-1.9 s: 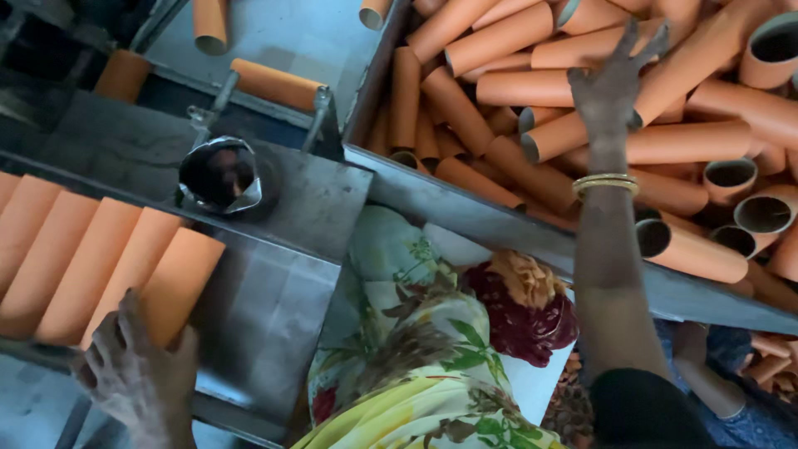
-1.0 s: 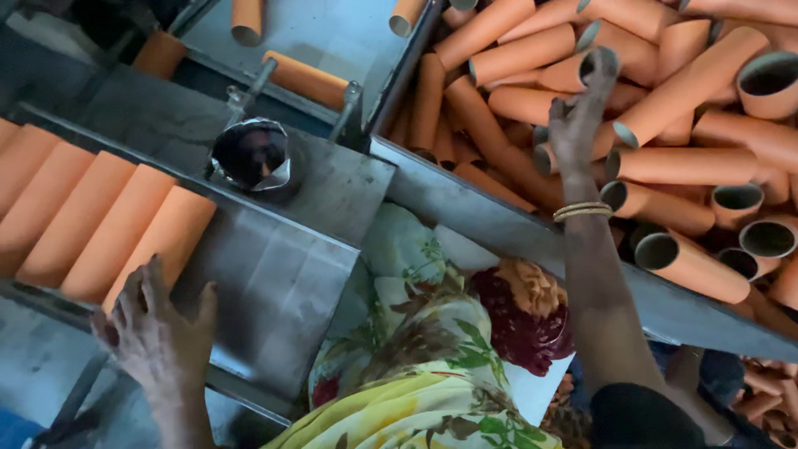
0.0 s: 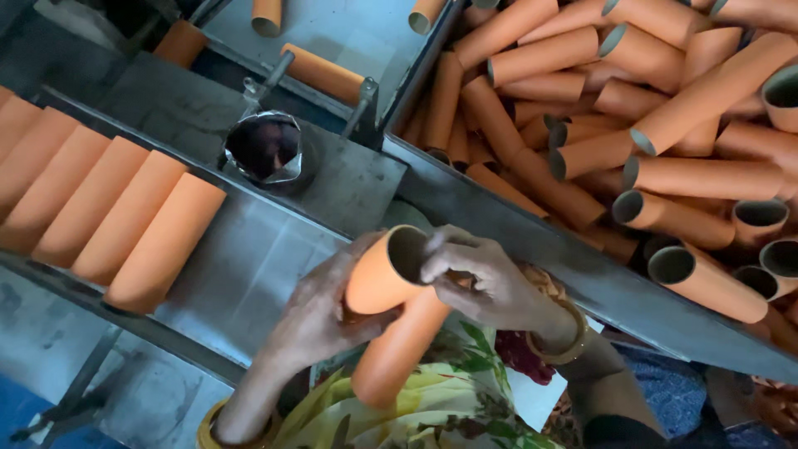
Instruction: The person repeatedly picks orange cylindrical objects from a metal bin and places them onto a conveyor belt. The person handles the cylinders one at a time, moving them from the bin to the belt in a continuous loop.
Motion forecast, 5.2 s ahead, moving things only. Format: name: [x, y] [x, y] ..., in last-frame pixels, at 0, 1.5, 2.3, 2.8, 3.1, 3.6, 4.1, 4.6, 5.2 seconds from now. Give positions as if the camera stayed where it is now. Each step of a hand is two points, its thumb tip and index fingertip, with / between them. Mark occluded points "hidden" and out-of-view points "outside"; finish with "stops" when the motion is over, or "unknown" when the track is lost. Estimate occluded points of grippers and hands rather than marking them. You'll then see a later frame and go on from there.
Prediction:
orange cardboard tube: [389, 268] [157, 232] [101, 205] stops
orange cardboard tube: [401, 349] [217, 232] [149, 232] stops
orange cardboard tube: [592, 153] [596, 136] [301, 242] [220, 246] [212, 243] [180, 235] [164, 231] [115, 230] hidden
orange cardboard tube: [542, 56] [542, 56] [542, 56] [542, 56] [542, 56] [533, 64] [517, 70] [510, 106] [208, 277]
orange cardboard tube: [505, 30] [505, 30] [505, 30] [505, 30] [505, 30] [518, 36] [497, 41] [493, 61] [163, 261]
left hand: [397, 316]/[380, 232] [225, 273]/[183, 221] [298, 289]/[258, 227] [223, 278]/[173, 244] [228, 272]/[177, 243] [226, 266]/[168, 238] [214, 256]/[157, 232] [155, 255]/[104, 243] [243, 297]/[159, 236]
right hand: [434, 285]/[430, 279] [568, 139]/[577, 132] [478, 125]/[478, 97] [569, 56]/[604, 18] [567, 46]/[595, 13] [553, 37]/[568, 20] [533, 53]/[549, 39] [573, 78]/[578, 74] [235, 250]/[227, 191]

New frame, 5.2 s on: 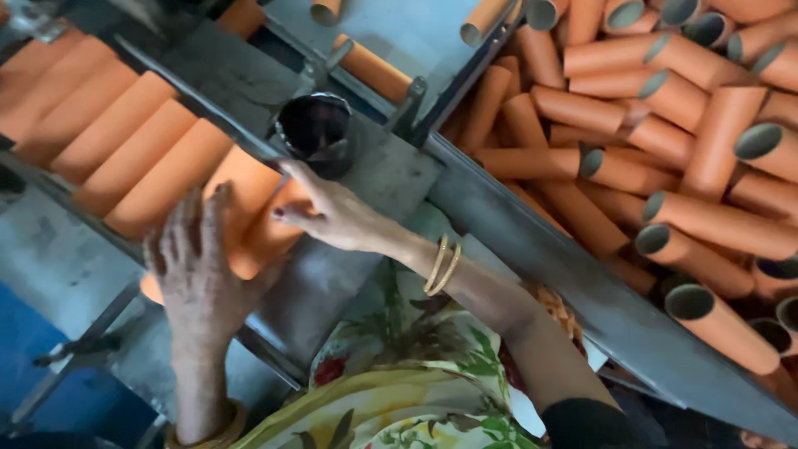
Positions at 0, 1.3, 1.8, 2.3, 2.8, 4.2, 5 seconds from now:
orange cardboard tube: [272, 231] [259, 180] stops
orange cardboard tube: [224, 212] [245, 146] [245, 146] [245, 146] [245, 146] hidden hidden
orange cardboard tube: hidden [537, 139] [355, 207] [242, 198] [210, 201] [210, 201] hidden
orange cardboard tube: hidden [626, 82] [626, 82] [597, 104] [451, 219] hidden [233, 157]
orange cardboard tube: hidden [666, 136] [666, 136] [666, 136] [666, 136] [542, 123] [257, 207]
left hand: [281, 263]/[219, 190] [302, 250]/[260, 192] [329, 255]/[319, 191] [223, 245]/[193, 194] [393, 290]/[406, 218] [317, 241]/[283, 183] [237, 256]/[209, 203]
right hand: [281, 217]/[283, 161] [540, 155]/[524, 119] [478, 182]/[460, 163] [608, 129]/[617, 100] [494, 222]/[488, 200] [628, 134]/[628, 130] [539, 170]/[547, 145]

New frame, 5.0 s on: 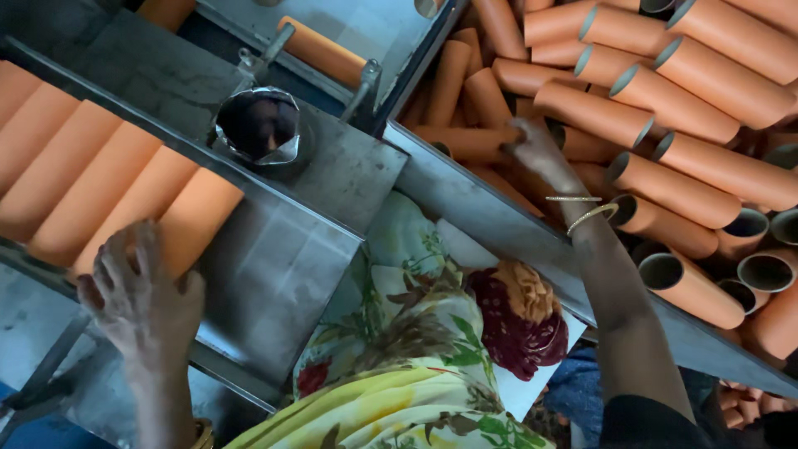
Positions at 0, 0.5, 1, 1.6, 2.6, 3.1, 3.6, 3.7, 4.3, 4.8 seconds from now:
orange cardboard tube: [197, 224] [160, 210] [160, 210] [160, 210] [160, 210] hidden hidden hidden hidden hidden
orange cardboard tube: [464, 143] [515, 121] [275, 226] [195, 213] [103, 197] stops
orange cardboard tube: [594, 114] [594, 114] [594, 114] [588, 121] [207, 223] [188, 214] [172, 211] [165, 215] [97, 219] [97, 219]
orange cardboard tube: [729, 170] [729, 170] [729, 170] [729, 170] [729, 170] [729, 170] [692, 145] [657, 142] [534, 115] [127, 240]
orange cardboard tube: [676, 190] [676, 190] [676, 190] [676, 190] [676, 190] [676, 190] [662, 176] [647, 177] [508, 187] [229, 243]
left hand: [187, 276]/[143, 224] [328, 276]/[284, 209] [271, 274]/[229, 202] [220, 271]/[170, 221] [197, 272]/[154, 232] [202, 271]/[153, 231] [204, 262]/[154, 227] [207, 259]/[155, 225] [188, 253]/[132, 228] [255, 276]/[177, 200]
right hand: [500, 146]/[506, 120] [555, 153]/[554, 150] [561, 135]/[585, 95] [612, 112]/[620, 84] [699, 240]/[747, 227] [724, 198]/[771, 188] [701, 185]/[724, 180] [680, 180]/[697, 179] [620, 163]/[630, 163] [243, 215]/[221, 172]

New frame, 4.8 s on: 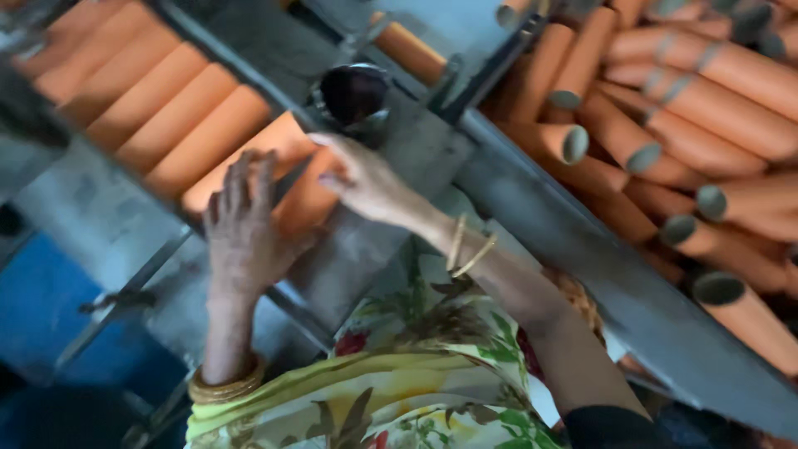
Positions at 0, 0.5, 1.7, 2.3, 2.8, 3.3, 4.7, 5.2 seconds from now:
orange cardboard tube: [247, 162] [259, 148] [183, 95] [183, 95] [183, 95] [183, 95] hidden hidden
orange cardboard tube: [309, 193] [278, 184] [256, 147] [201, 90] stops
orange cardboard tube: [542, 141] [535, 137] [283, 183] [229, 122] stops
orange cardboard tube: hidden hidden [646, 80] [364, 137] [262, 168] [257, 157] [269, 135] [266, 144]
orange cardboard tube: hidden hidden [597, 124] [364, 204] [309, 189] [309, 172] [309, 161] [305, 169]
orange cardboard tube: hidden hidden hidden hidden hidden hidden [728, 76] [749, 83]
left hand: [321, 232]/[270, 152] [276, 224]/[228, 167] [273, 213]/[231, 177] [349, 246]/[288, 164] [298, 241]/[259, 169] [295, 223]/[257, 166] [284, 217]/[248, 161] [287, 209]/[245, 162]
right hand: [321, 174]/[311, 131] [582, 142]/[596, 100] [654, 111]/[667, 97] [427, 180]/[421, 161] [387, 180]/[388, 128] [583, 178]/[572, 153] [550, 131]/[548, 104] [660, 82]/[659, 61]

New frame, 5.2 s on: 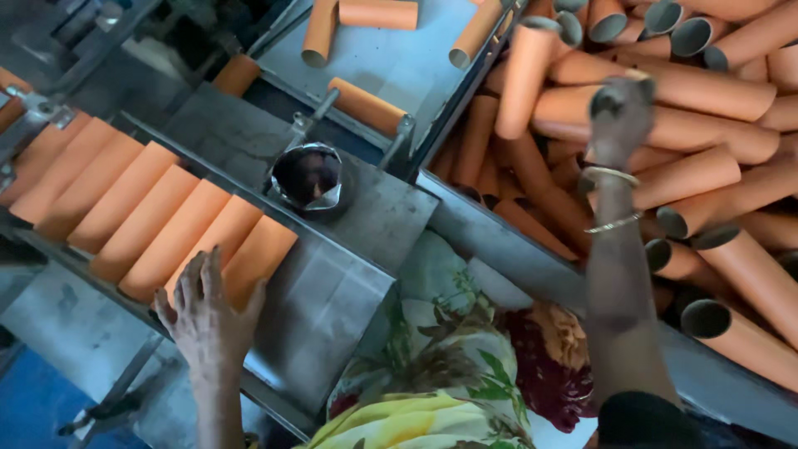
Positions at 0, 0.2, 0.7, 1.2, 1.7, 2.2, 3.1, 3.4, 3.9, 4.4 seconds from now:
orange cardboard tube: [214, 247] [190, 254] [167, 262] [167, 262] [167, 262] [167, 262] [167, 262] hidden hidden hidden
orange cardboard tube: [258, 262] [243, 265] [199, 277] [199, 277] [199, 277] [199, 277] [199, 277] [199, 277] hidden hidden
orange cardboard tube: [704, 90] [689, 71] [294, 257] [281, 247] [258, 240] [217, 237] [227, 247] [221, 244] [183, 255] [183, 255]
orange cardboard tube: [576, 109] [631, 115] [322, 306] [295, 295] [288, 284] [255, 276] [254, 284] [250, 276] [234, 261] [234, 262]
orange cardboard tube: hidden hidden [546, 179] [546, 179] [551, 143] [360, 296] [287, 307] [293, 306] [280, 280] [277, 283]
left hand: [262, 284]/[212, 248] [251, 285]/[204, 251] [309, 332]/[247, 275] [307, 322]/[255, 258] [296, 317]/[241, 259] [259, 321]/[203, 257] [243, 299]/[198, 259] [263, 314]/[205, 264] [290, 315]/[239, 262] [282, 306]/[239, 265]
right hand: [615, 102]/[610, 83] [691, 111]/[687, 91] [374, 256]/[340, 247] [491, 136]/[490, 111] [564, 137]/[584, 108] [398, 279]/[393, 260] [366, 301]/[353, 268] [622, 159]/[638, 132] [704, 154]/[735, 125] [671, 151]/[718, 113]

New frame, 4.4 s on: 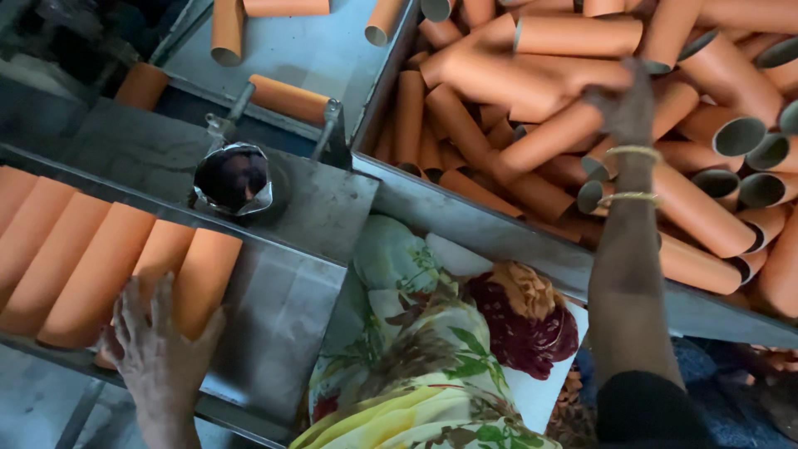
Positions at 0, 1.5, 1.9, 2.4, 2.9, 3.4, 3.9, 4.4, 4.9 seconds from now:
orange cardboard tube: [155, 272] [53, 261] [53, 261] [53, 261] hidden hidden hidden hidden hidden
orange cardboard tube: [203, 284] [89, 273] [89, 273] [89, 273] [89, 273] hidden hidden hidden hidden
orange cardboard tube: hidden [180, 281] [62, 279] stops
orange cardboard tube: hidden [378, 237] [291, 276] [195, 275] [129, 281] stops
orange cardboard tube: hidden [525, 110] [525, 110] [540, 109] [513, 81] [226, 271] [189, 278] [126, 307] [126, 307]
orange cardboard tube: hidden [443, 117] [443, 117] [443, 117] [443, 117] [443, 117] [474, 124] [430, 170] [296, 322]
orange cardboard tube: hidden [530, 141] [530, 141] [530, 141] [530, 141] [530, 141] [530, 141] [499, 95] [349, 240]
left hand: [222, 311]/[166, 276] [209, 314]/[156, 266] [343, 327]/[298, 254] [214, 315]/[160, 268] [282, 306]/[225, 256] [244, 310]/[189, 261] [204, 309]/[149, 276] [248, 316]/[192, 281] [299, 344]/[259, 298]
right hand: [585, 101]/[619, 59] [433, 236]/[421, 234] [366, 309]/[355, 317] [578, 112]/[609, 78] [533, 114]/[528, 105] [443, 175]/[402, 149] [475, 154]/[460, 143] [511, 138]/[502, 142] [389, 278]/[394, 275]

